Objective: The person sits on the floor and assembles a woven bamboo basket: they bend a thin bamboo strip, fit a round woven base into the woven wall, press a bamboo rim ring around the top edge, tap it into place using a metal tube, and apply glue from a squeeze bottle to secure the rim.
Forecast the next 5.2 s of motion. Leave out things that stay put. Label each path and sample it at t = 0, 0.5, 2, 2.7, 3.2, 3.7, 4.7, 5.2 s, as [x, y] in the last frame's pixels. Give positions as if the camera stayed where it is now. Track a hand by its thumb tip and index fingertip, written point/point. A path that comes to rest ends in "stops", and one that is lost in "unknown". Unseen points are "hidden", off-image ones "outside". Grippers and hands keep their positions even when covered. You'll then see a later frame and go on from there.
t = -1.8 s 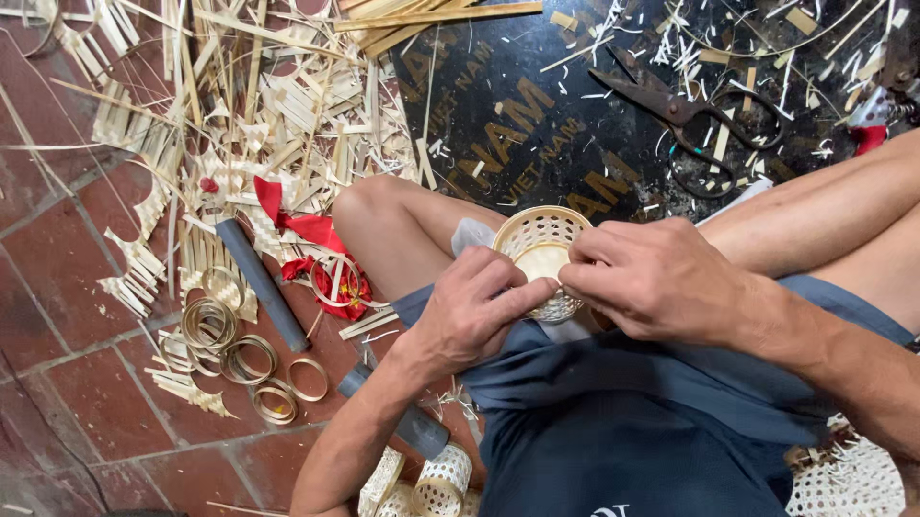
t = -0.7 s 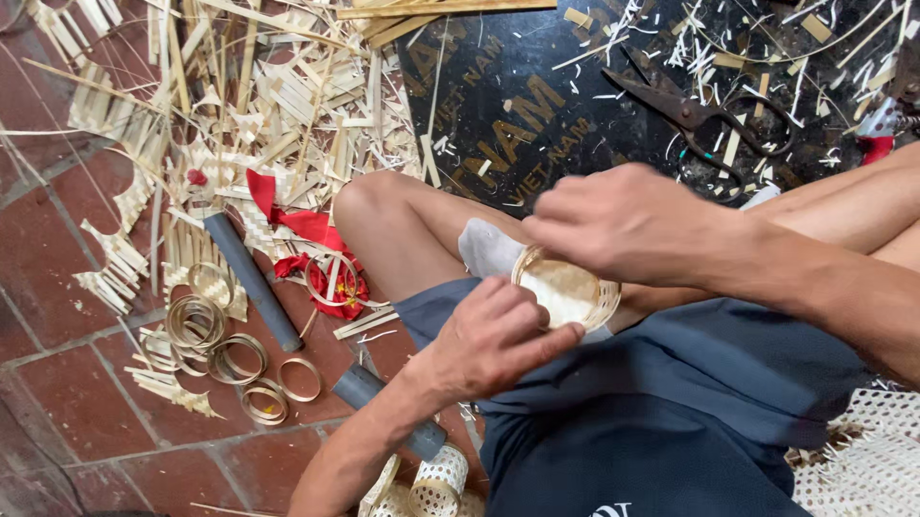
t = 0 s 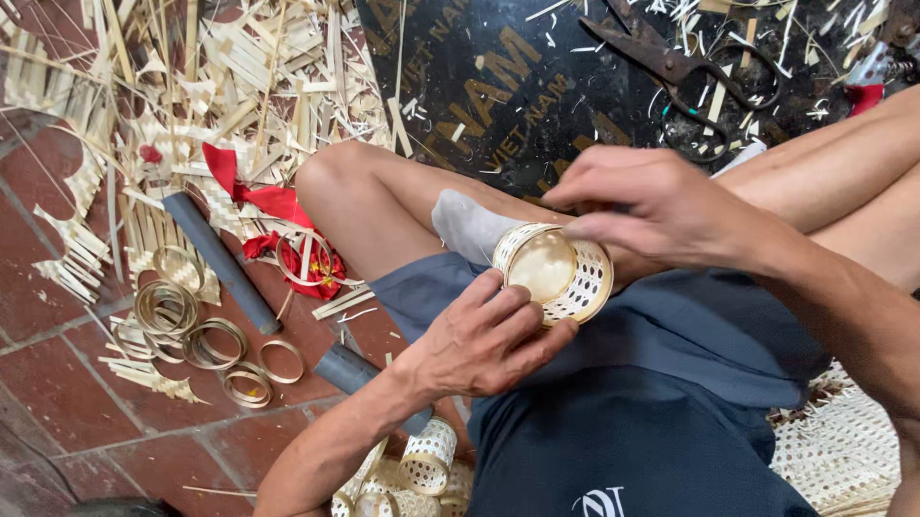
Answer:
small woven bamboo basket: [553, 276] [553, 276] [525, 265] [525, 256] [523, 253] [518, 91] [542, 107] [540, 131]
left hand: [544, 348]/[570, 324] [540, 342]/[574, 320] [521, 320]/[525, 298] [523, 316]/[546, 295] [519, 309]/[534, 294] [543, 162]/[540, 142] [516, 91]/[517, 71] [529, 95]/[509, 101]
right hand: [574, 234]/[558, 206] [525, 234]/[525, 235] [563, 307]/[568, 286] [568, 299]/[562, 288] [564, 312]/[560, 299] [590, 98]/[586, 57] [541, 58]/[570, 62] [541, 90]/[568, 91]

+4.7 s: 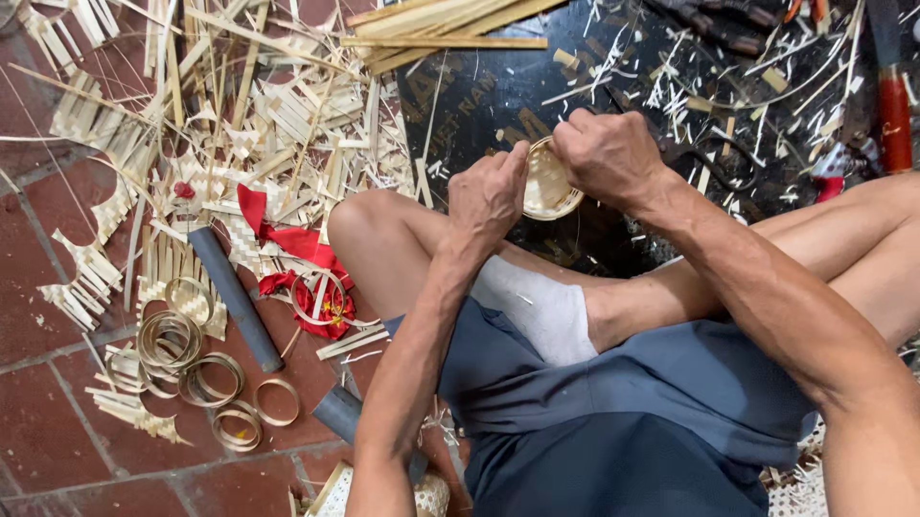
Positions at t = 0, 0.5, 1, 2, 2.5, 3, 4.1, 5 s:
small woven bamboo basket: [549, 180] [547, 199] [543, 206] [560, 232] [561, 192] [554, 193] [564, 185] [570, 184]
left hand: [527, 165]/[529, 149] [538, 169]/[520, 172] [522, 182]/[512, 194] [547, 231]/[545, 219] [510, 190]/[506, 171] [514, 194]/[510, 180] [541, 165]/[535, 142] [590, 170]/[612, 163]
right hand: [550, 140]/[575, 146] [549, 166]/[572, 168] [540, 178]/[570, 182] [574, 249]/[588, 234] [599, 175]/[594, 167] [585, 194]/[585, 183] outside outside

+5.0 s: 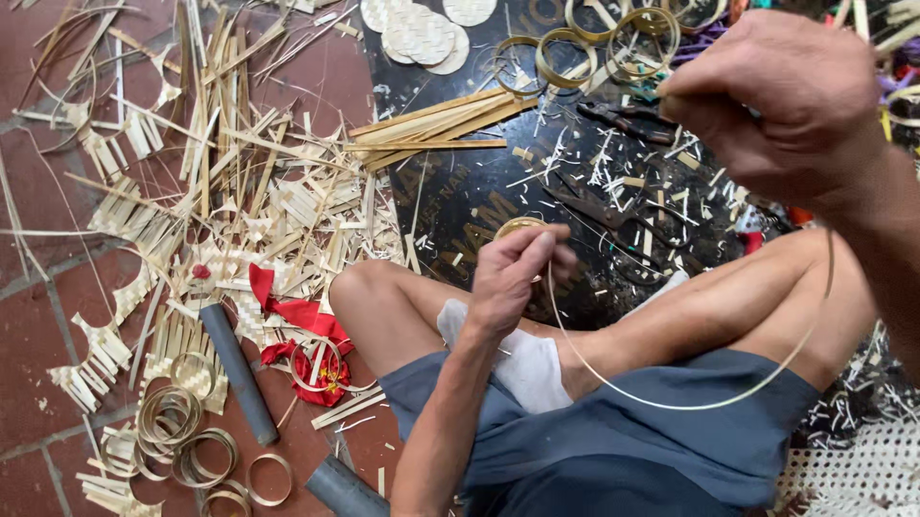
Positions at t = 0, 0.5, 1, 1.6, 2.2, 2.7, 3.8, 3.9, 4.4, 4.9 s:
small woven bamboo basket: [523, 241] [523, 241] [523, 241] [523, 241] [528, 260] [539, 269] [544, 286] [545, 287] [554, 287] [556, 295]
long thin bamboo strip: [690, 408] [620, 265] [591, 439] [620, 505] [564, 434] [568, 424] [530, 441] [523, 423] [540, 438] [552, 442]
left hand: [546, 238]/[564, 232] [467, 246]/[459, 236] [500, 251]/[492, 242] [510, 281]/[508, 270] [504, 257]/[503, 251] [528, 257]/[528, 253] [538, 259]/[534, 262] [535, 264]/[532, 265] [537, 260]/[533, 264] [546, 270]/[541, 267]
right hand: [675, 97]/[690, 96] [734, 174]/[746, 164] [551, 254]/[551, 240] [554, 276]/[553, 265] [565, 258]/[548, 244] [559, 267]/[546, 251] [562, 264]/[557, 261] [566, 270]/[562, 269] [562, 261]/[558, 257] [557, 267]/[557, 264]

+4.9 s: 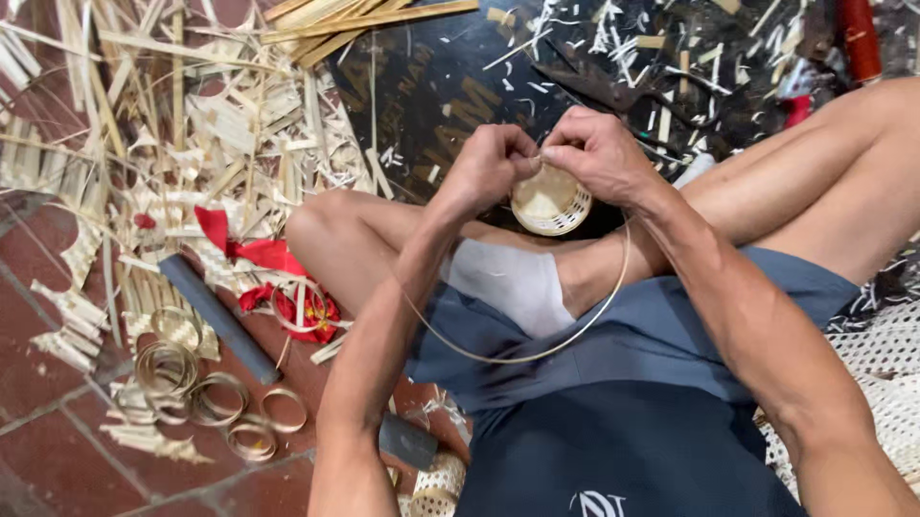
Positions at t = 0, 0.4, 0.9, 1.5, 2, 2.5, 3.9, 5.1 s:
small woven bamboo basket: [551, 197] [550, 199] [550, 207] [549, 214] [531, 210] [515, 208] [527, 204] [530, 214]
long thin bamboo strip: [553, 349] [549, 328] [545, 332] [562, 347] [578, 352] [601, 339] [639, 312] [635, 306]
left hand: [538, 163]/[532, 160] [532, 171]/[524, 173] [531, 177]/[525, 179] [534, 190]/[530, 188] [503, 191]/[499, 194] [493, 183]/[490, 186] [499, 193]/[502, 186] [510, 196]/[509, 188]
right hand: [550, 157]/[551, 153] [554, 158]/[554, 160] [565, 168]/[566, 168] [558, 179]/[559, 178] [541, 176]/[542, 175] [528, 172]/[524, 173] [543, 160]/[543, 167] [532, 188]/[533, 185]

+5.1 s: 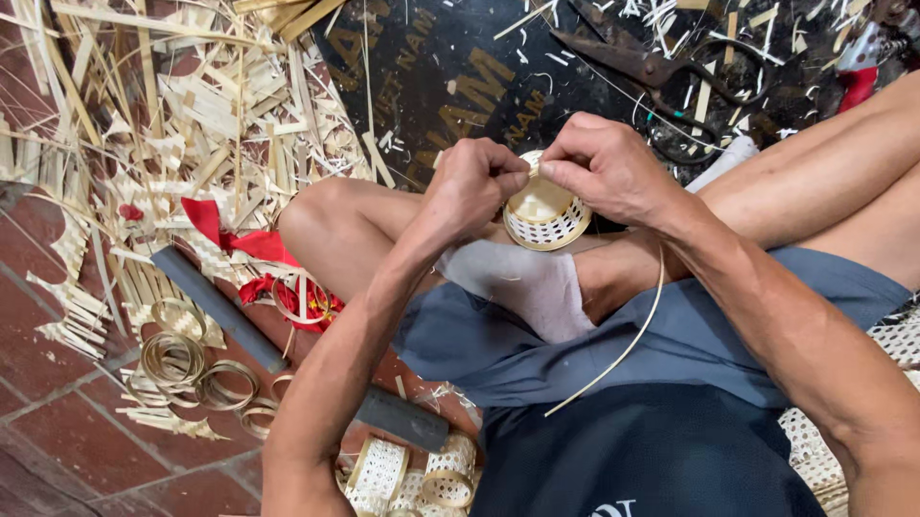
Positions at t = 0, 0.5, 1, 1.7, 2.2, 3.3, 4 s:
long thin bamboo strip: [657, 299] [674, 306] [691, 279] [723, 280] [711, 254] [705, 265] [689, 128]
left hand: [522, 176]/[521, 166] [524, 156]/[524, 160] [509, 173]/[516, 156] [519, 180]/[519, 183] [516, 188]/[517, 186] [530, 171]/[529, 160] [527, 199]/[533, 166]
right hand: [547, 167]/[548, 163] [540, 151]/[540, 148] [568, 153]/[565, 145] [551, 154]/[557, 153] [550, 166]/[547, 157] [550, 172]/[562, 170] [668, 42]/[667, 20]

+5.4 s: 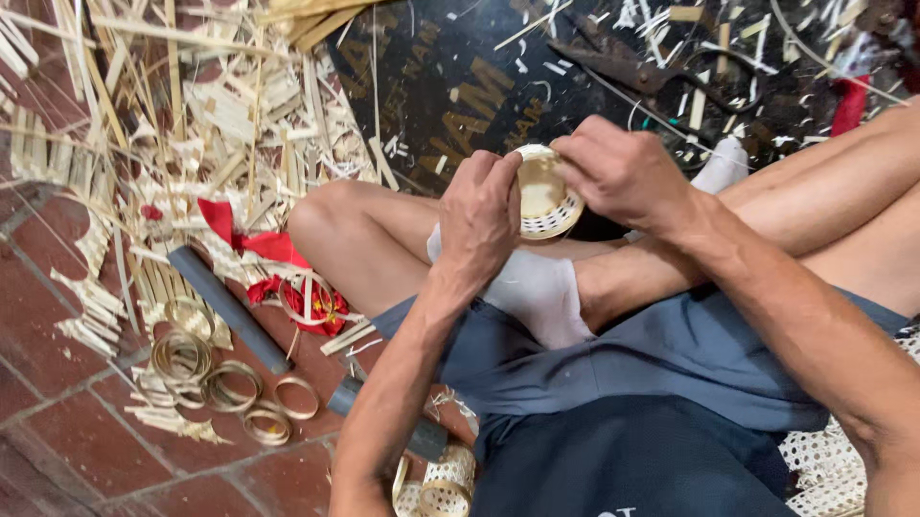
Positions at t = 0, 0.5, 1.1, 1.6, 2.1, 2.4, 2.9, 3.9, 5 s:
small woven bamboo basket: [543, 194] [551, 180] [549, 177] [545, 155] [544, 157] [541, 157] [551, 143] [552, 127] [580, 150]
left hand: [517, 179]/[519, 155] [523, 158]/[526, 140] [515, 170]/[513, 147] [501, 155]/[492, 129] [507, 175]/[505, 143] [509, 180]/[503, 144] [527, 166]/[508, 124] [530, 159]/[503, 105] [568, 270]/[478, 135]
right hand: [559, 164]/[563, 151] [563, 144]/[576, 148] [549, 140]/[566, 136] [585, 127]/[584, 115] [582, 154]/[589, 141] [573, 169]/[582, 141] [573, 163]/[586, 121] [569, 160]/[589, 103] [656, 152]/[662, 134]

